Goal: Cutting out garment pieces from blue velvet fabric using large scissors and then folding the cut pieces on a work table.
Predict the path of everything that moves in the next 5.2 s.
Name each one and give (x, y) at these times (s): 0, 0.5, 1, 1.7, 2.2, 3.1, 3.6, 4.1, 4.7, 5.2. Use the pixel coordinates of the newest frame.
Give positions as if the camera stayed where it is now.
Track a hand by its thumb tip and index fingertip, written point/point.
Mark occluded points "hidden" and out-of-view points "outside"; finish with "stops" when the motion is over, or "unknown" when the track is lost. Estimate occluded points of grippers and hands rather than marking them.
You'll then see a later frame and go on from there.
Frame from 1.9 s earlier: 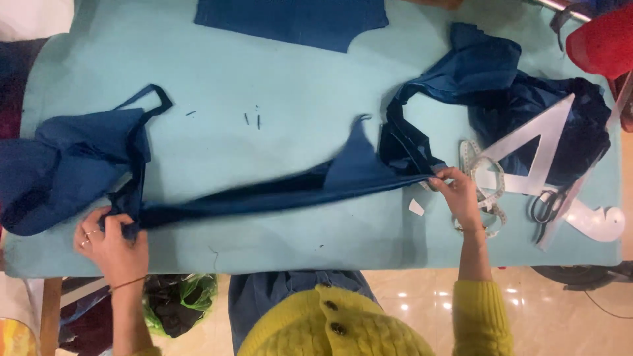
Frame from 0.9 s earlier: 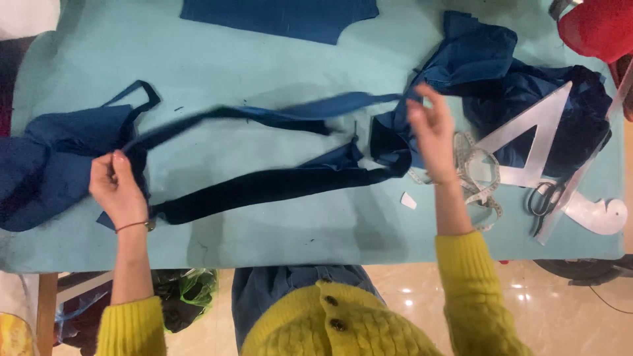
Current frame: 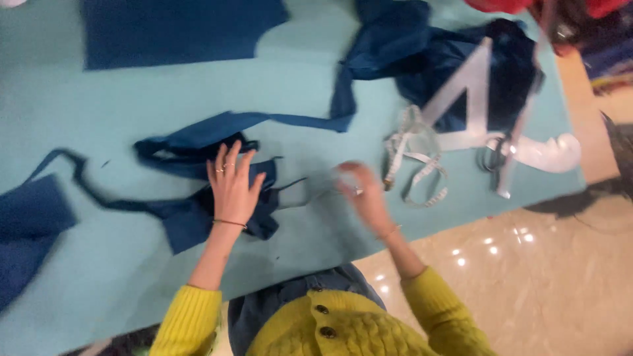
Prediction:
long blue velvet offcut strip: (210, 198) (243, 193) (248, 193) (193, 196) (199, 198) (197, 223) outside outside outside hidden
large black tailor's scissors: (497, 151) (494, 149) (509, 138) (415, 193) (320, 188) (290, 132) (280, 127) (273, 123) (282, 130) (282, 130)
left hand: (262, 176)/(252, 154) (256, 143)/(248, 140) (244, 174)/(236, 167) (245, 184)/(244, 189) (254, 215)/(249, 218) (208, 237)/(180, 233) outside outside outside (59, 355)/outside
right hand: (337, 182)/(340, 169) (494, 164)/(506, 159) (495, 155)/(512, 154) (425, 213)/(403, 196) (336, 188)/(314, 196) (286, 163)/(290, 126) (284, 160)/(280, 124) (268, 170)/(257, 143) (185, 266)/(159, 243) (276, 205)/(273, 184)

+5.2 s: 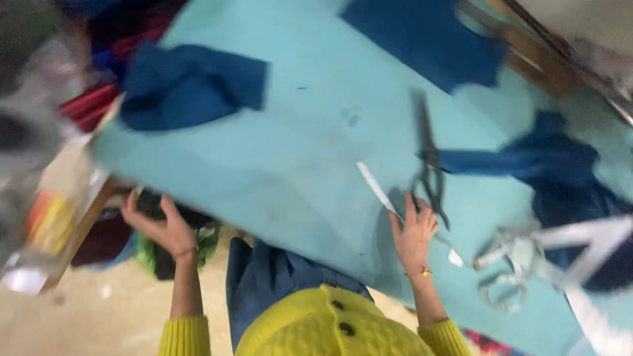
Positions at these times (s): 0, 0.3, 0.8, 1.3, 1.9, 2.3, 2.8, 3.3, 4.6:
large blue velvet fabric: (564, 188) (564, 188) (564, 188) (564, 188) (564, 188) outside (613, 212) (613, 209) outside
large black tailor's scissors: (429, 161) (429, 161) (439, 157) (423, 144) (397, 61) (396, 67) stops
white measuring tape: (500, 259) (525, 258) (528, 268) (509, 266) (509, 266) (506, 254) (618, 331) (625, 328) (625, 328)
clear triangle ruler: (574, 252) (574, 252) (574, 252) (581, 248) (631, 322) outside stops
left hand: (167, 195)/(137, 192) (322, 190)/(321, 175) (458, 206)/(446, 164) (418, 173)/(418, 150) (393, 90)/(395, 73) (464, 174)/(472, 167) (351, 80)/(345, 82) (375, 124)/(371, 121) (426, 180)/(424, 179)
right hand: (390, 214)/(404, 198) (421, 234)/(427, 237) outside (594, 283)/(580, 284) outside/(627, 349) (517, 251)/(544, 244) outside (512, 259)/(517, 247) (575, 207)/(580, 182)

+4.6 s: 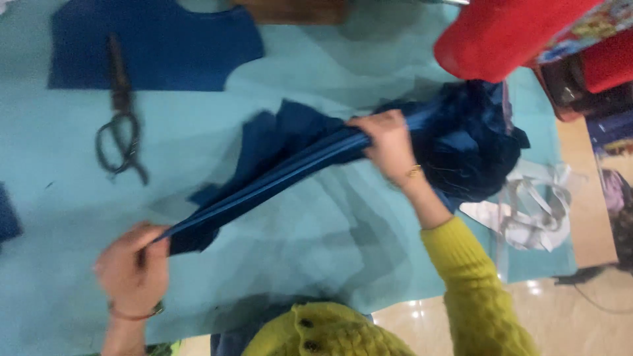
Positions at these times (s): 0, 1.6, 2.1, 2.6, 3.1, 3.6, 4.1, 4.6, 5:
large blue velvet fabric: (415, 138) hidden (294, 183) (302, 193) (290, 187) (273, 187) (240, 215) (212, 166) (210, 196)

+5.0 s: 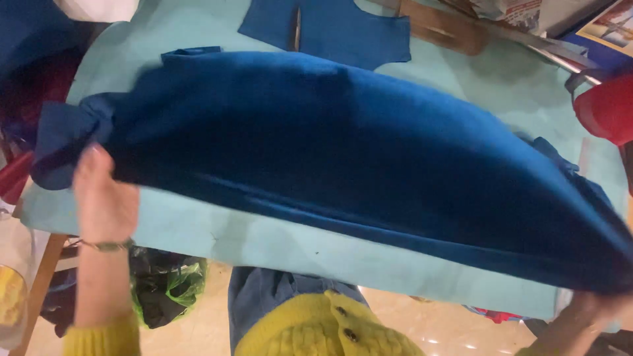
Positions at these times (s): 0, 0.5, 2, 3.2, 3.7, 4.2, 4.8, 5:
large blue velvet fabric: (346, 158) (358, 176) (323, 147) (345, 169) (345, 179) (348, 169) (346, 163) (346, 163)
large black tailor's scissors: (297, 32) (297, 32) (299, 21) (456, 92) stops
left hand: (99, 153)/(101, 163) (168, 205)/(151, 195) (222, 79)/(207, 56) (221, 58)/(219, 51) (205, 72)/(205, 64) (199, 36)/(192, 30) (204, 147)/(189, 125) (180, 197)/(158, 181)
right hand: (576, 260)/(560, 237) (536, 274)/(530, 264) (287, 37)/(304, 41) (471, 118)/(474, 106) (412, 148)/(418, 138) (461, 110)/(462, 105) (440, 182)/(457, 172) (459, 244)/(483, 243)

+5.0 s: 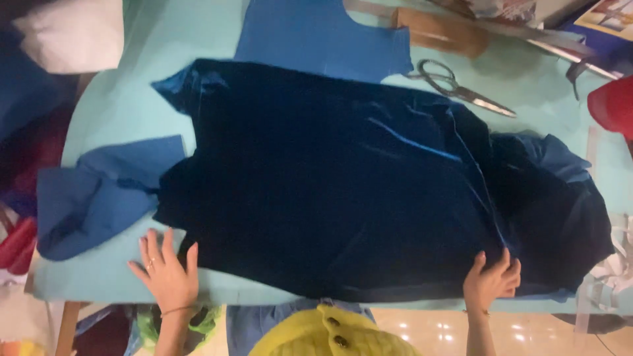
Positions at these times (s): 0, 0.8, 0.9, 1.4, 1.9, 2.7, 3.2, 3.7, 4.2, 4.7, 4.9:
large blue velvet fabric: (361, 183) (368, 195) (365, 194) (371, 196) (357, 191) (346, 187) (352, 194) stops
blue cut sleeve piece: (99, 196) (99, 196) (99, 196) (99, 196) (99, 196) (99, 196) (99, 196) (83, 197) outside (268, 180) (311, 207)
left hand: (195, 246)/(169, 232) (183, 251)/(171, 253) (201, 254)/(176, 250) (190, 257)/(175, 248) (188, 257)/(172, 244) (207, 221)/(185, 189) (172, 218)/(156, 194) (131, 186)/(91, 170) outside (250, 251)/(251, 224) (298, 262)/(313, 250)
right hand: (483, 253)/(507, 250) (510, 302)/(517, 306) (500, 298)/(516, 299) (501, 315)/(497, 307) (476, 309)/(484, 309) (446, 327)/(454, 326) (451, 322)/(461, 318) (387, 252)/(403, 236) (329, 274)/(342, 245) (282, 289)/(315, 227) (385, 234)/(381, 210)

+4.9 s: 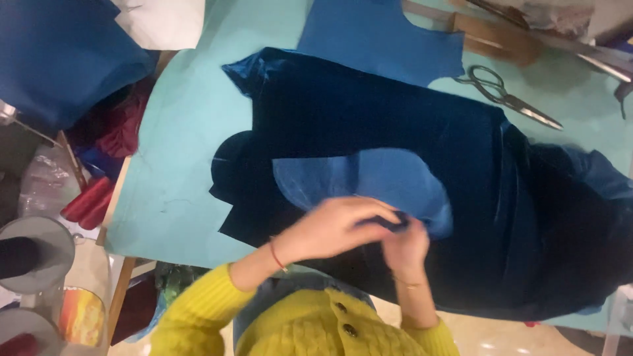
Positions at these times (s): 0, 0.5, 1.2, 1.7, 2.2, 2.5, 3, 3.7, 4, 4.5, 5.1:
large blue velvet fabric: (420, 138) (386, 152) (368, 154) (362, 164) (404, 148) stops
blue cut sleeve piece: (376, 186) (451, 198) (481, 204) (501, 200) (515, 197) (521, 195) (389, 198) (364, 193) (362, 191) (365, 189) (359, 192)
left hand: (380, 225)/(391, 218) (218, 155)/(212, 158) (243, 178)/(228, 154) (204, 152)/(192, 148) (231, 176)/(216, 152) (216, 176)/(193, 156) (265, 182)/(264, 164) (329, 224)/(331, 214) (329, 225)/(329, 217) (364, 233)/(365, 201) (354, 206)/(359, 177)
right hand: (447, 216)/(441, 195) (518, 216)/(506, 190) (573, 266)/(571, 223) unknown

